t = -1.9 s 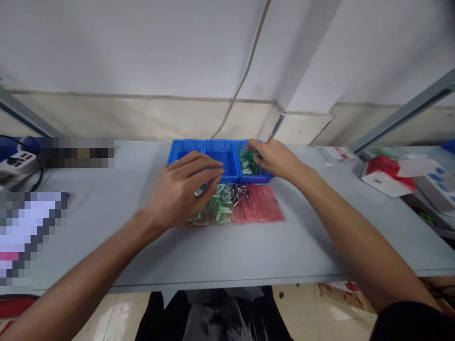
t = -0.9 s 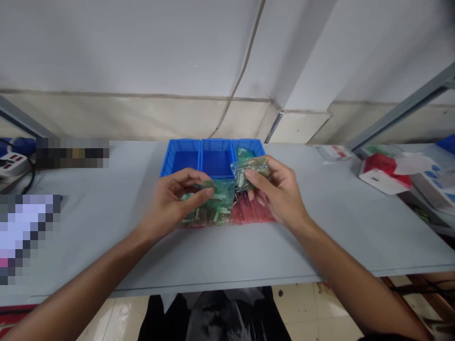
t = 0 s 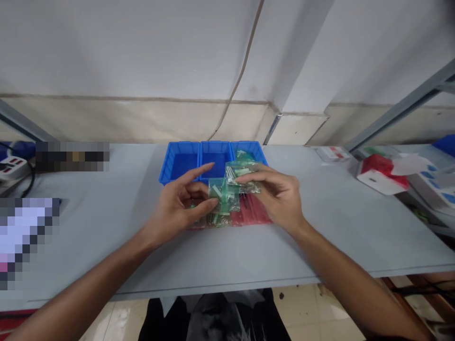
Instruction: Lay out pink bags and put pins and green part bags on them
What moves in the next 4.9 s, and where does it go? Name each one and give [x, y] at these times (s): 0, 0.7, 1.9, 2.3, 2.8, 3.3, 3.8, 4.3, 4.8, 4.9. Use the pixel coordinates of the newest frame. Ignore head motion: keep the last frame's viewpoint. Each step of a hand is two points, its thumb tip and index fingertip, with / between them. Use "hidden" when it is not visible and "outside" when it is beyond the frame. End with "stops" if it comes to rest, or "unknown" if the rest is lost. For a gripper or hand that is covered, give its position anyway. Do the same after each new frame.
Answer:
green bag of small parts: [223, 196] [220, 199] hidden [221, 205] stops
green bag of small parts: [242, 176] [247, 171] [231, 198] [237, 165] [251, 186] [252, 193] [250, 181] [242, 194] [242, 204] [241, 204]
left hand: [219, 200]/[217, 171] [212, 189]/[212, 190] [225, 196]/[222, 200] [233, 164]/[227, 168] [232, 204]/[229, 191] [235, 214]/[237, 203] [238, 232]/[244, 225] [239, 234]/[246, 223] [220, 212]/[225, 200] [219, 211]/[225, 200]
right hand: [248, 184]/[239, 180] [244, 183]/[245, 177] [245, 183]/[232, 168] [239, 167]/[229, 140] [256, 189]/[253, 166] [258, 198]/[249, 174] [256, 184]/[246, 171] [245, 180]/[235, 180] [247, 199]/[240, 192] [247, 213]/[241, 199]

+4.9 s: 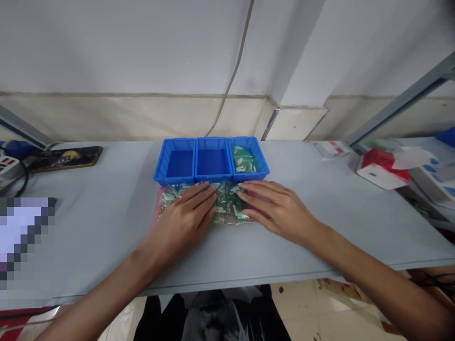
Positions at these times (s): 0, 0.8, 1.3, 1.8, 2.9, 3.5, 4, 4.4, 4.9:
green bag of small parts: [236, 202] [231, 194] stops
green bag of small parts: [244, 159] [241, 162] [246, 150] [214, 172] [257, 199] [258, 196] [258, 198] [258, 200] [250, 206]
green bag of small parts: hidden hidden hidden hidden [243, 159] [243, 159] [243, 159] [242, 159] [247, 145]
left hand: [214, 209]/[220, 198] [206, 181]/[214, 172] [183, 162]/[189, 162] [202, 179]/[197, 164] [260, 216]/[262, 209] [259, 223]/[263, 207] [259, 221]/[262, 206] [262, 221]/[265, 204] [171, 152]/[176, 160]
right hand: [243, 210]/[237, 196] [245, 167]/[234, 162] [254, 147]/[243, 135] [210, 173]/[212, 149] [266, 193]/[261, 185] [257, 192]/[255, 189] [262, 195]/[256, 199] [248, 169]/[241, 155] [248, 152]/[235, 143]

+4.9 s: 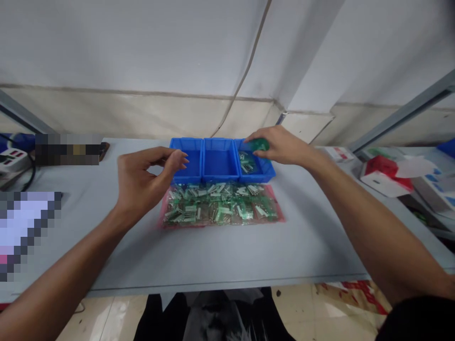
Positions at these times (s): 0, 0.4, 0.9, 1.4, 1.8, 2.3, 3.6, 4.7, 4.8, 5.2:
green bag of small parts: hidden [214, 175] [187, 172] [186, 194] [188, 198] [187, 192] [193, 197] stops
green bag of small parts: [255, 147] [222, 176] [215, 170] [219, 192] [246, 198] stops
green bag of small parts: [247, 164] [247, 164] [247, 164] [247, 164] [247, 164] [247, 164] [245, 162] [216, 189] [215, 193] [216, 196]
left hand: [184, 152]/[187, 159] [213, 179]/[206, 163] [186, 173]/[178, 172] [185, 188]/[180, 174] [201, 206]/[202, 193] [209, 208]/[217, 197] [193, 198]/[202, 187] [196, 188]/[207, 184] [194, 194]/[209, 189] [198, 208]/[208, 193]
right hand: [255, 154]/[243, 144] [206, 172]/[204, 161] [219, 171]/[219, 165] [216, 190]/[217, 192] [239, 188]/[233, 190] [238, 191]/[237, 189] [249, 171]/[241, 161] [230, 183]/[234, 180] [231, 187]/[234, 188] [224, 220]/[230, 191]

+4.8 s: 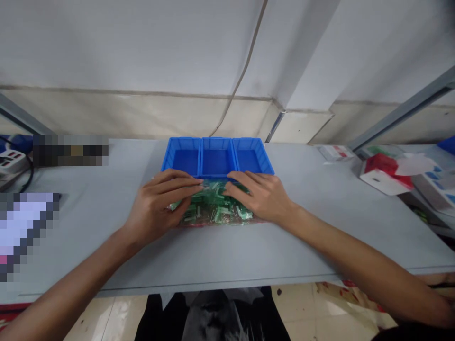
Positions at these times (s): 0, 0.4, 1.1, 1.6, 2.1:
green bag of small parts: [213, 192] [214, 196] [223, 197] [217, 193] [217, 193]
left hand: [192, 193]/[207, 188] [196, 208]/[206, 192] [208, 206]/[219, 193] [200, 161]/[204, 157] [202, 178]/[207, 173]
right hand: [230, 186]/[232, 187] [222, 219]/[228, 191] [231, 199]/[232, 189] [240, 160]/[235, 162] [235, 180]/[228, 173]

